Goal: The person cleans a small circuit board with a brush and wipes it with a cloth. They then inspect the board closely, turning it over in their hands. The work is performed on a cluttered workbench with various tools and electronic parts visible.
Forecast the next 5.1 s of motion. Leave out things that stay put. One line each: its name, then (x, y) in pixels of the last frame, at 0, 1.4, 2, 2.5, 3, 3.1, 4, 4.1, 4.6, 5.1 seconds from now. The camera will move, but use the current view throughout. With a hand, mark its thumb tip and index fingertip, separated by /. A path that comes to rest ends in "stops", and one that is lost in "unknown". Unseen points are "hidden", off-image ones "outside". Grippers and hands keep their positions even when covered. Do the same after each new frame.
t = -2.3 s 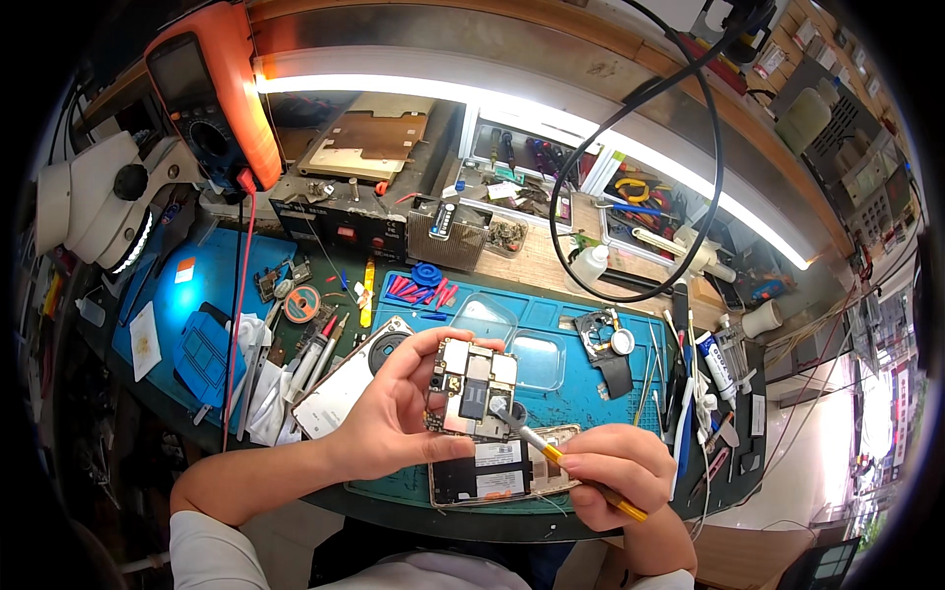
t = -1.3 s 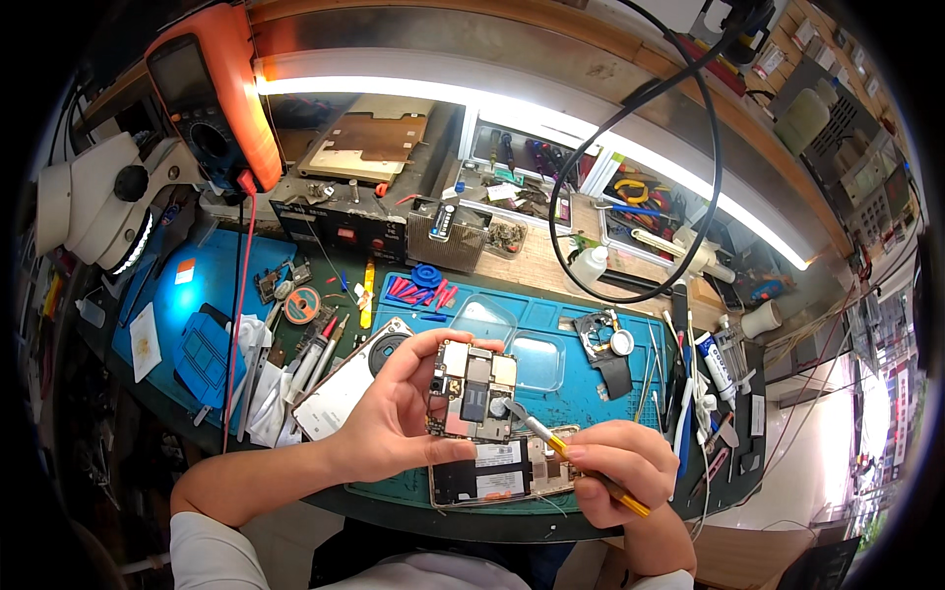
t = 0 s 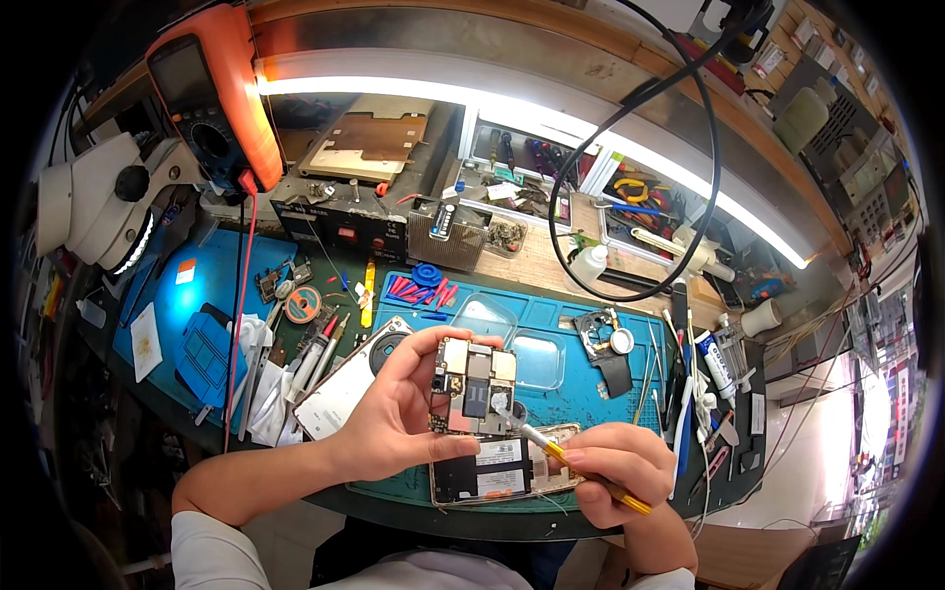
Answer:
small phone circuit board: (472, 388) (472, 385) (474, 387) (476, 391) (463, 378) (461, 374) (454, 361) (456, 362) (459, 367) (465, 385)
yellow-handled brush tool: (576, 462) (578, 461) (597, 463) (618, 407) (682, 394) (670, 411) (575, 331) (563, 333) stops
left hand: (479, 454)/(468, 328) (478, 453)/(465, 327) (478, 454)/(468, 329) (479, 454)/(471, 332) (470, 438)/(456, 318) (467, 435)/(453, 317) (460, 421)/(445, 304) (462, 420)/(446, 303) (466, 426)/(449, 307) (467, 442)/(460, 326)
right hand: (565, 478)/(564, 454) (572, 472)/(570, 452) (593, 471)/(585, 449) (668, 403)/(617, 398) (694, 419)/(681, 384) (676, 430)/(669, 401) (583, 333)/(588, 324) (600, 337)/(604, 330) (649, 453)/(656, 444) (618, 473)/(632, 463)

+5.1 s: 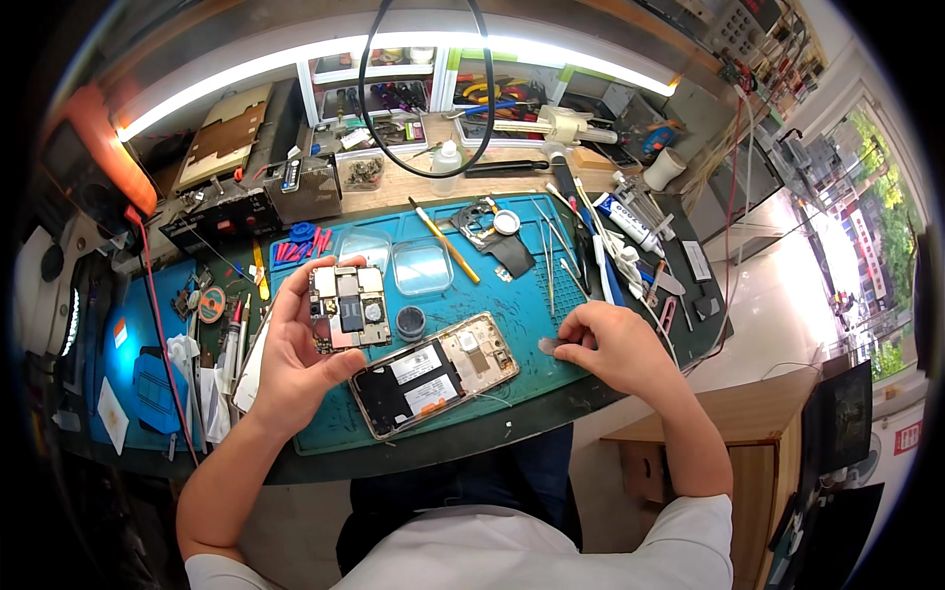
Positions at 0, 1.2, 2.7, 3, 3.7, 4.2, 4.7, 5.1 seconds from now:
small phone circuit board: (349, 307) (347, 305) (385, 311) (387, 312) (373, 293) (376, 293) (378, 295) (392, 308)
small metal shield cover: (549, 347) (450, 253) (407, 312) (408, 312) (457, 286) (431, 305) (422, 306) (384, 337)
left hand: (366, 359)/(331, 258) (352, 348)/(340, 255) (348, 311)/(382, 287) (355, 317)/(374, 281) (341, 302)/(358, 267) (346, 305)/(360, 266) (346, 304)/(363, 268) (359, 317)/(382, 279)
right hand: (561, 355)/(572, 341) (457, 267)/(443, 250) (440, 327)/(416, 294) (438, 332)/(415, 294) (485, 294)/(465, 274) (462, 309)/(449, 293) (460, 325)/(447, 300) (440, 343)/(418, 331)

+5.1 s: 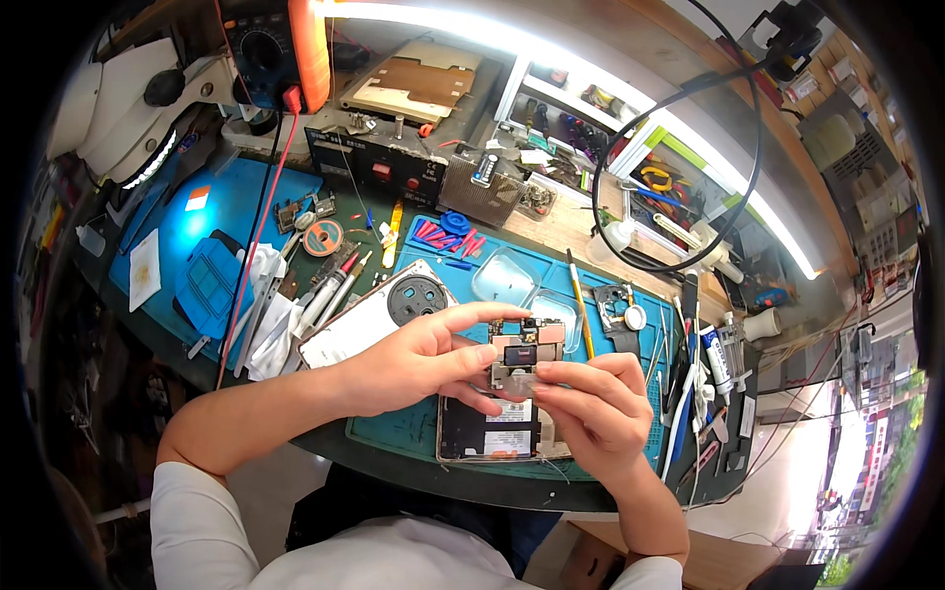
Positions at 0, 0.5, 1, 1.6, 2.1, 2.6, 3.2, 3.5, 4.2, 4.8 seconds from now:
left hand: (498, 349)/(523, 317) (500, 358)/(524, 319) (500, 372)/(524, 319) (500, 379)/(525, 318) (496, 382)/(522, 319) (485, 382)/(509, 306) (480, 381)/(491, 285) (489, 384)/(490, 285) (493, 381)/(488, 288) (496, 390)/(486, 283)
right hand: (545, 402)/(542, 387) (538, 396)/(534, 381) (535, 397)/(531, 381) (533, 398)/(530, 382) (530, 396)/(543, 365) (535, 383)/(544, 361) (531, 377)/(543, 364) (534, 376)/(545, 363) (533, 377)/(546, 372) (531, 376)/(542, 372)

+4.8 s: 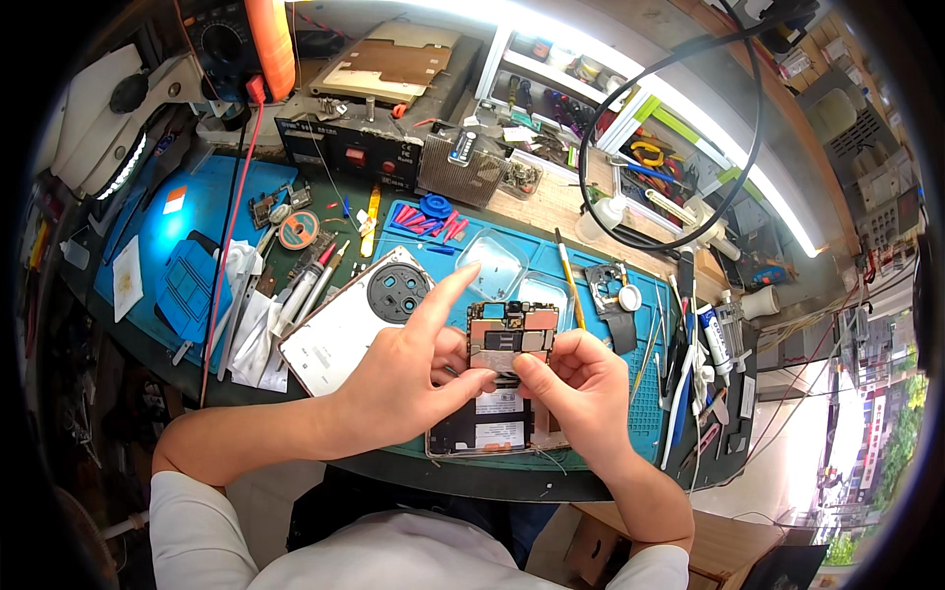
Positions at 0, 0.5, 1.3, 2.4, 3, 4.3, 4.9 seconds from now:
small phone circuit board: (511, 338) (512, 343) (515, 347) (509, 350) (512, 370) (495, 390) (510, 375)
small metal shield cover: (498, 361) (503, 367) (504, 372) (514, 355) hidden (503, 375) (508, 396)
left hand: (484, 381)/(469, 268) (481, 372)/(465, 267) (473, 378)/(468, 262) (484, 379)/(490, 312) (487, 377)/(498, 362) (484, 375)/(476, 363) (479, 405)/(506, 377)
right hand: (521, 364)/(532, 359) (521, 368)/(535, 360) (516, 373)/(537, 358) (535, 368)/(542, 353) (532, 381)/(537, 370) (519, 392)/(517, 384) (545, 398)/(541, 374)

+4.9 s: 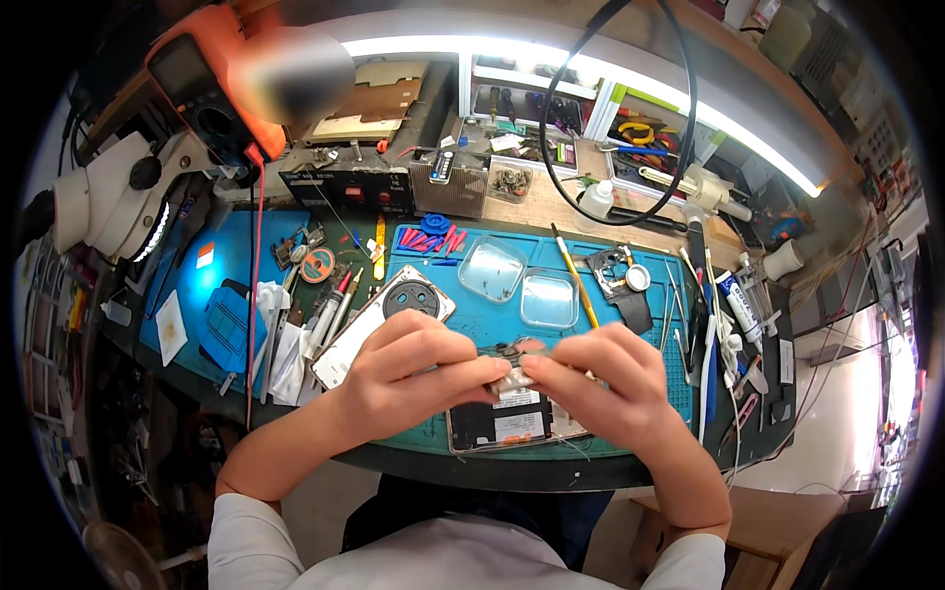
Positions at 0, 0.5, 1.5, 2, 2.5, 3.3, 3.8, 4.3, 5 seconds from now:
small phone circuit board: (511, 366) (514, 374) (546, 353) (553, 397) (521, 343) (566, 451) (587, 460) (564, 473) (610, 439)
yellow-handled brush tool: (576, 276) (576, 276) (576, 276) (576, 276) (562, 268) (665, 463) (625, 451) (620, 437) (660, 508)
small metal shield cover: (513, 386) (518, 403) (545, 378) (543, 420) (502, 355) (566, 474) (573, 476) (579, 479) (623, 444)
left hand: (488, 398)/(504, 367) (486, 418)/(504, 391) (511, 397)/(506, 325) (532, 441)/(543, 348) (491, 370)/(525, 268) (559, 489)/(555, 445) (570, 486)/(583, 482) (547, 499)/(569, 430) (618, 467)/(609, 408)
right hand: (550, 384)/(538, 361) (553, 398)/(533, 391) (588, 387)/(597, 366) (587, 418)/(571, 414) (576, 302)/(584, 281) (658, 459)/(642, 444) (552, 510)/(635, 430) (555, 503)/(627, 451) (643, 497)/(655, 476)

